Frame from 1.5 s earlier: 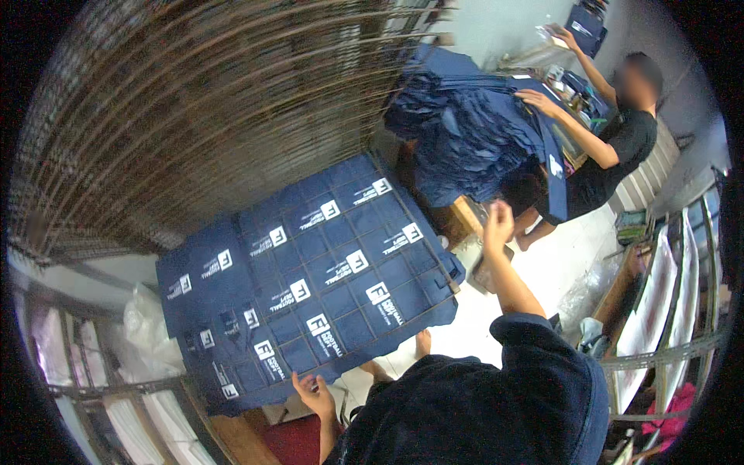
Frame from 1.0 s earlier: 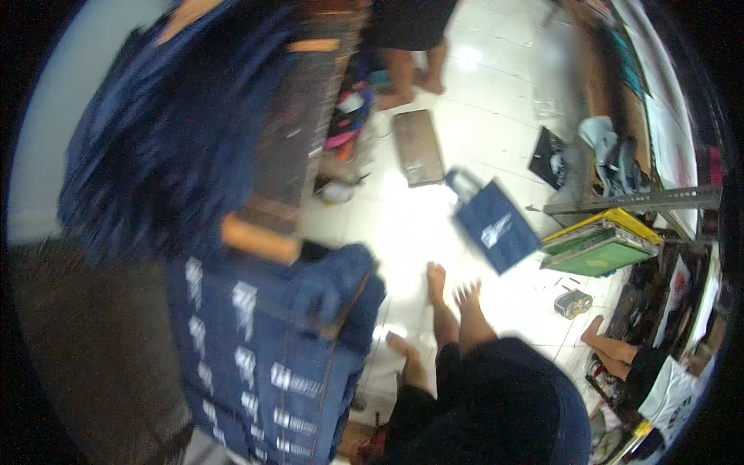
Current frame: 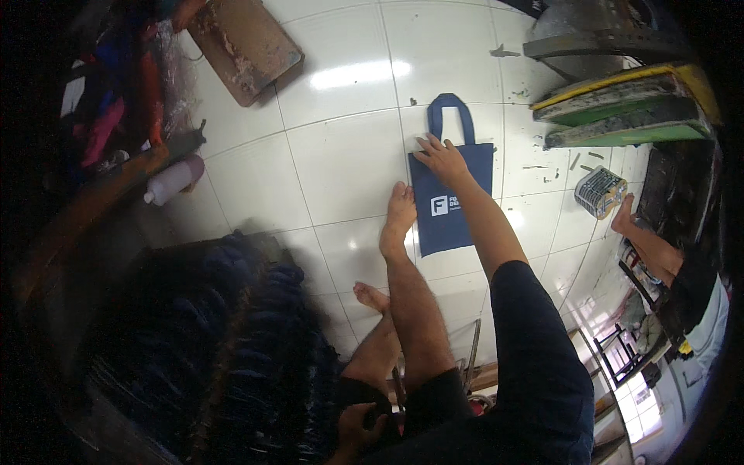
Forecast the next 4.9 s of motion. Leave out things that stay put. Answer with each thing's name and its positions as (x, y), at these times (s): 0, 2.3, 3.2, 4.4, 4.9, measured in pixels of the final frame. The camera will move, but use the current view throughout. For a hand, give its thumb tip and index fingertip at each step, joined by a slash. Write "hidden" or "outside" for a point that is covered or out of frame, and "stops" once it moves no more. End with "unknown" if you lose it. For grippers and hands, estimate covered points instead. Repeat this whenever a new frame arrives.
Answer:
navy tote bag with white logo: (453, 198) outside (210, 459) stops
left hand: (383, 416)/(372, 405) outside (247, 451)/(245, 450) outside outside
right hand: (435, 161)/(417, 148) outside (202, 436)/(179, 428) (185, 453)/(168, 451) unknown

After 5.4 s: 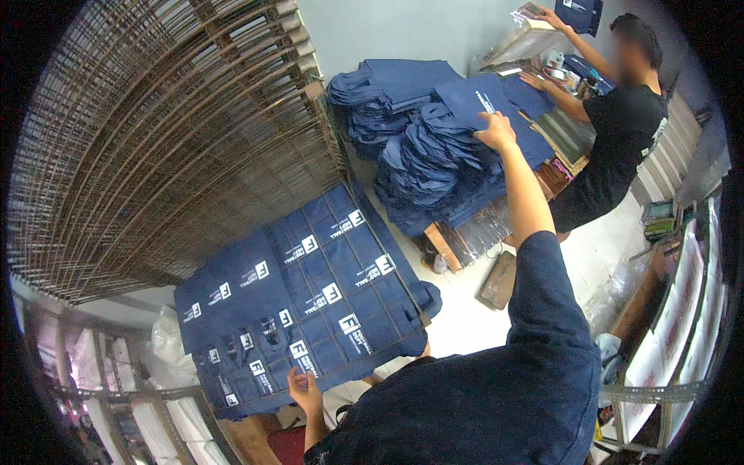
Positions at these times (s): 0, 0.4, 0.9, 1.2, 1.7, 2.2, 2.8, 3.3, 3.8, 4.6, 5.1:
navy tote bag with white logo: (474, 102) (476, 105) (469, 157) (473, 173) (371, 252) (290, 264) (298, 255) stops
left hand: (311, 373)/(298, 367) (321, 361)/(307, 353) (401, 176)/(436, 187) (439, 197)/(448, 199) (348, 301)/(363, 295) (291, 301)/(302, 296) (327, 318)/(305, 313) (320, 321)/(297, 316) (317, 374)/(301, 369) (225, 375)/(218, 374) (225, 373)/(216, 366)
right hand: (482, 134)/(480, 117) (465, 113)/(462, 106) (514, 221)/(495, 209) (534, 250)/(540, 225) (448, 294)/(448, 258) (351, 274)/(344, 246) (349, 266)/(347, 245) (344, 264)/(345, 246) (353, 305)/(350, 297) (256, 335)/(251, 333) (218, 357)/(211, 358)

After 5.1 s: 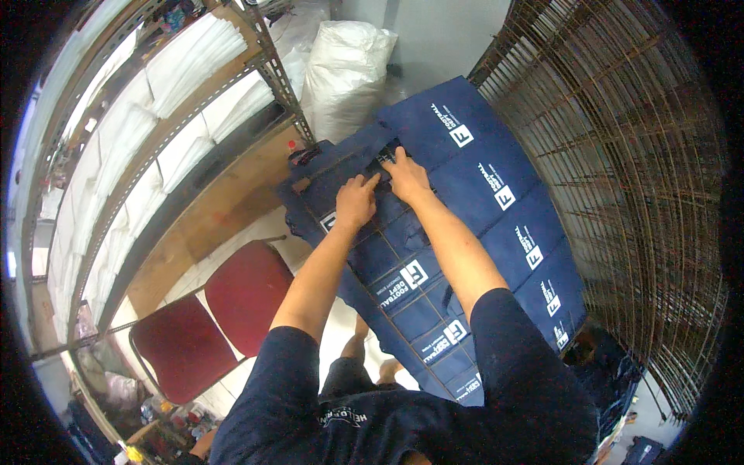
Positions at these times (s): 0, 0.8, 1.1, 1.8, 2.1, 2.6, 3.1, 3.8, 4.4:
navy tote bag with white logo: hidden hidden hidden hidden outside outside outside (604, 463) outside
left hand: (371, 196)/(377, 178) (369, 208)/(361, 185) (398, 201)/(387, 172) (403, 339)/(392, 315) (430, 372)/(438, 355) (443, 393)/(455, 381) (431, 395)/(442, 382) (479, 410)/(490, 395) (530, 445)/(528, 442)
right hand: (395, 181)/(386, 165) (422, 231)/(431, 199) (482, 326)/(495, 307) (549, 428)/(559, 426) outside/(564, 464) outside/(562, 459) outside/(573, 452) (594, 452)/(597, 452) outside

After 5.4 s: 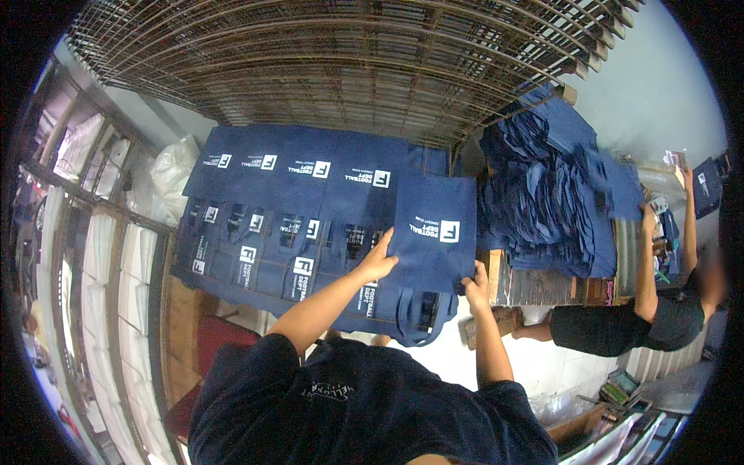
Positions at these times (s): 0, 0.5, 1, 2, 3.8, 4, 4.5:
navy tote bag with white logo: (434, 230) (428, 193) stops
left hand: (396, 258)/(392, 227) (385, 234)/(368, 199) (321, 326)/(301, 299) (290, 340)/(270, 324) unknown
right hand: (464, 281)/(467, 262) (452, 236)/(457, 222) (452, 231)/(459, 219) (447, 268)/(458, 258) (422, 367)/(433, 362) (428, 371)/(438, 366) (449, 348)/(458, 342)

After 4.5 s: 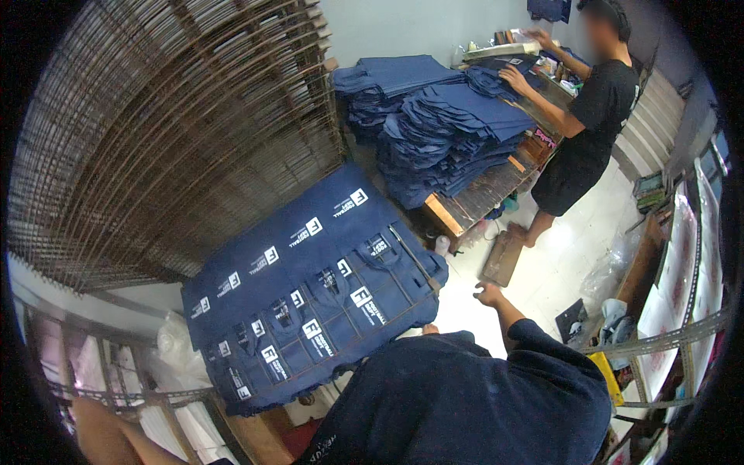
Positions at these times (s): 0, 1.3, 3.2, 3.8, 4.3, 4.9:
navy tote bag with white logo: (493, 79) (483, 61) (219, 358) (224, 358) (227, 354) (228, 353)
right hand: (474, 295)/(477, 286) (475, 105)/(474, 103) (250, 375)/(242, 371) (350, 333)/(348, 323) (364, 331)/(364, 320) (377, 330)/(377, 319)

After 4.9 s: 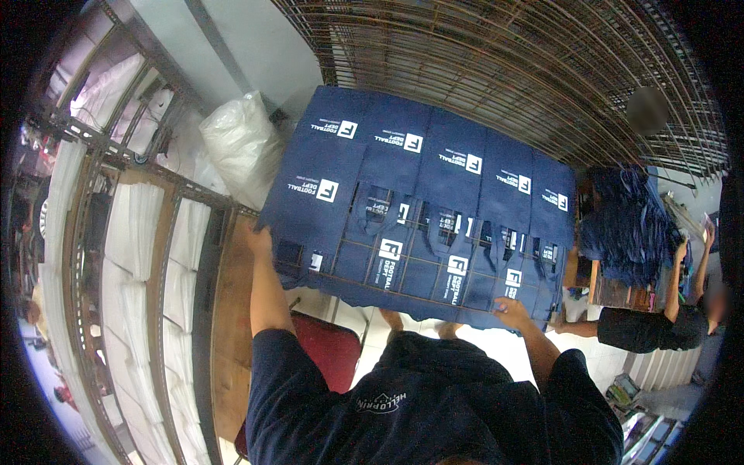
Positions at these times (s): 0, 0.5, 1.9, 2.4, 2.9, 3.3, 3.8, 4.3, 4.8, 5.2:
navy tote bag with white logo: (664, 239) (664, 239) (647, 268) (586, 254) (432, 213) (382, 207) stops
left hand: (267, 225)/(251, 218) (280, 277)/(255, 279) (647, 268)/(640, 270) (596, 284)/(597, 263) (407, 257)/(406, 234) (350, 245)/(337, 234) (339, 247)/(321, 236) (337, 249)/(321, 238) (334, 245)/(317, 238) (348, 268)/(324, 258)
right hand: (493, 313)/(496, 302) (573, 295)/(574, 293) (630, 335)/(638, 325) (605, 328)/(600, 307) (477, 267)/(484, 230) (413, 258)/(425, 232) (406, 259)/(417, 235) (415, 261)/(423, 238) (484, 295)/(494, 281) (519, 317)/(526, 307)

